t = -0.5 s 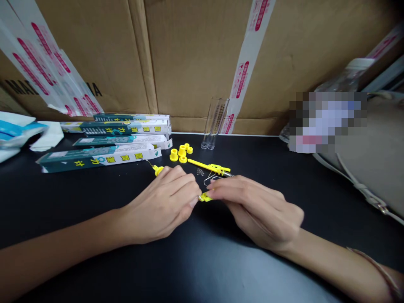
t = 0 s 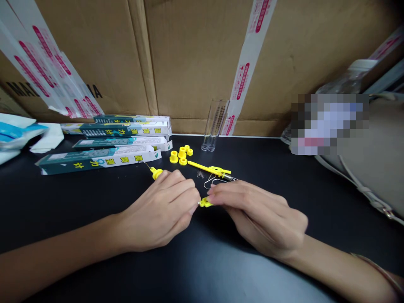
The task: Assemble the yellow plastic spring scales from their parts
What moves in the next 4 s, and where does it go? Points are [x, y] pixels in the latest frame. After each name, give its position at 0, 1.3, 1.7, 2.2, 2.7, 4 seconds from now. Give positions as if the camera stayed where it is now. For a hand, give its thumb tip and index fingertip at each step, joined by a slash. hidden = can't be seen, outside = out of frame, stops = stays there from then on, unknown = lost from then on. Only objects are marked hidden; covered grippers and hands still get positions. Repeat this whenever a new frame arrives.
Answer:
yellow scale rod assembly with spring and hook: [157, 174] [159, 176] [157, 177] [157, 179] [157, 178] [197, 201]
right hand: [222, 197]/[209, 205] [223, 205]/[208, 209] [227, 206]/[207, 209] [231, 223]/[206, 215] [231, 226]/[210, 218] [213, 214]/[204, 214]

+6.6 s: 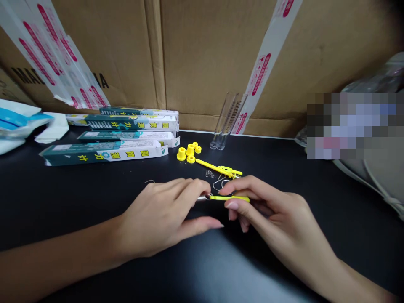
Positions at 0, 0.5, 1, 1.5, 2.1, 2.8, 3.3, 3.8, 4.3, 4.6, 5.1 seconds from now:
yellow scale rod assembly with spring and hook: [205, 198] [203, 205] [199, 209] [216, 216] [195, 204] [190, 202] [190, 193] [196, 187] [209, 190] [203, 188] [195, 179]
left hand: [219, 220]/[205, 198] [196, 205]/[199, 211] [200, 245]/[206, 212] [195, 252]/[203, 235] [205, 263]/[168, 247] [156, 167]/[168, 168] [180, 200]/[182, 186] [181, 200]/[175, 188] [184, 208]/[184, 196] [173, 192]/[175, 193] [166, 180]/[173, 174]
right hand: [224, 199]/[220, 198] [212, 208]/[210, 194] [227, 262]/[206, 245] [224, 283]/[200, 253] [241, 260]/[239, 278] [220, 210]/[226, 218] [230, 197]/[226, 202] [235, 186]/[224, 183] [247, 172]/[238, 182] [233, 182]/[234, 177] [234, 177]/[219, 171]

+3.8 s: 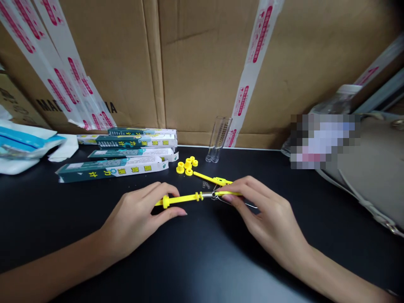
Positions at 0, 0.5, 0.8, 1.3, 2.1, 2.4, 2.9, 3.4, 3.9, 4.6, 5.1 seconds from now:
yellow scale rod assembly with spring and hook: [196, 197] [206, 199] [201, 198] [194, 190] [194, 214] [192, 219] [187, 232] [194, 232] [183, 215] [170, 197] [175, 204]
small metal spring: [206, 185] [206, 185] [206, 185] [206, 185] [206, 185] [206, 185] [206, 185] [206, 185] [206, 185] [212, 185] [201, 203]
left hand: [182, 209]/[177, 199] [185, 216]/[185, 205] [176, 202]/[178, 203] [169, 192]/[175, 186] [192, 224]/[197, 205] [189, 219]/[189, 224] [193, 230]/[182, 238] [194, 233]/[178, 241] [188, 207]/[181, 212] [185, 200]/[186, 198] [190, 207]/[192, 205]
right hand: [227, 195]/[219, 193] [235, 183]/[229, 191] [225, 191]/[226, 187] [226, 187]/[215, 182] [203, 218]/[193, 215] [202, 227]/[199, 225] [201, 237]/[201, 238] [204, 236]/[210, 247] [211, 188]/[211, 181] [216, 189]/[214, 186] [204, 209]/[201, 204]

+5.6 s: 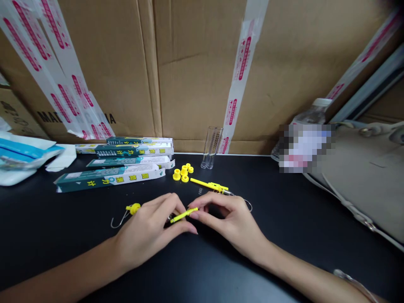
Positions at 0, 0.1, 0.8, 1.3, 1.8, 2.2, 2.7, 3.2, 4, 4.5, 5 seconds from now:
yellow scale rod assembly with spring and hook: [177, 218] [177, 221] [179, 213] [191, 197] [196, 198] [199, 197] [201, 203] [245, 221] [239, 241] [224, 239] [225, 235]
clear plastic scale tube: [208, 147] [208, 147] [208, 147] [208, 147] [206, 148] [187, 139] [171, 185] [180, 193] [177, 190] stops
left hand: [191, 223]/[184, 219] [189, 220]/[187, 221] [197, 221]/[186, 206] [195, 163]/[194, 153] [209, 155]/[203, 153] [189, 152]/[183, 150] [172, 193]/[163, 180] [176, 195]/[166, 190] [172, 191]/[163, 178] [170, 187]/[160, 175] [172, 187]/[164, 177]
right hand: [191, 214]/[188, 210] [190, 215]/[188, 211] [203, 200]/[208, 205] [220, 179]/[218, 186] [226, 180]/[223, 186] [232, 177]/[227, 184] [226, 179]/[215, 175] [237, 169]/[228, 159] [207, 201]/[200, 194] [205, 208]/[201, 187] [199, 215]/[205, 190]

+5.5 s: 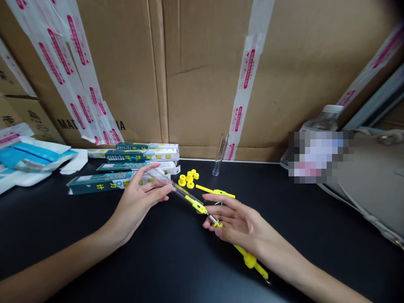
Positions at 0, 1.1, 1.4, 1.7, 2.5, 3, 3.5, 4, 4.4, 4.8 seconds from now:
yellow scale rod assembly with spring and hook: [218, 226] [209, 210] [202, 204] [195, 207] [191, 204] [192, 206] [188, 208] [186, 221] [189, 224] [188, 215]
clear plastic scale tube: [177, 189] [181, 193] [178, 189] [186, 200] [184, 198] [184, 199] [181, 206] [179, 220] [180, 223] [179, 214]
left hand: [175, 187]/[161, 166] [176, 188]/[166, 172] [171, 184]/[160, 166] [177, 188]/[169, 168] [169, 178]/[166, 173] [173, 183]/[167, 181] [165, 190]/[167, 199] [173, 196]/[184, 213] [181, 204]/[184, 222] [172, 186]/[184, 208]
right hand: [211, 224]/[204, 198] [218, 215]/[214, 216] [219, 217]/[214, 198] [206, 228]/[217, 214] [208, 227]/[213, 212] [209, 226]/[210, 210] [214, 214]/[210, 215] [208, 230]/[215, 239] [210, 229]/[218, 242] [212, 219]/[208, 209]

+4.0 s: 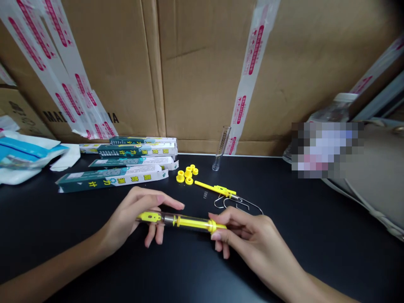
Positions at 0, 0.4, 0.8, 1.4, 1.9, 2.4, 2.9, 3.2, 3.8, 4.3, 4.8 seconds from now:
yellow scale rod assembly with spring and hook: [184, 221] [187, 225] [186, 215] [187, 226] [188, 230] [185, 208] [183, 221] [169, 219] [158, 216] [165, 193] [168, 202]
clear plastic scale tube: [176, 221] [178, 223] [176, 214] [181, 225] [182, 229] [179, 202] [180, 210] [168, 204] [167, 198] [170, 185] [178, 191]
left hand: [169, 196]/[182, 212] [178, 204]/[182, 222] [168, 185]/[182, 208] [179, 193]/[178, 223] [177, 194]/[176, 226] [159, 170]/[171, 182] [179, 187]/[170, 168] [174, 181]/[169, 171] [184, 194]/[183, 182] [180, 188]/[177, 190] [183, 199]/[179, 190]
right hand: [208, 231]/[215, 240] [210, 230]/[218, 243] [212, 219]/[208, 208] [215, 237]/[219, 246] [212, 236]/[218, 253] [204, 231]/[202, 229] [190, 279]/[192, 248] [194, 264]/[185, 249] [212, 219]/[200, 213] [200, 171]/[193, 166] [195, 169]/[195, 167]

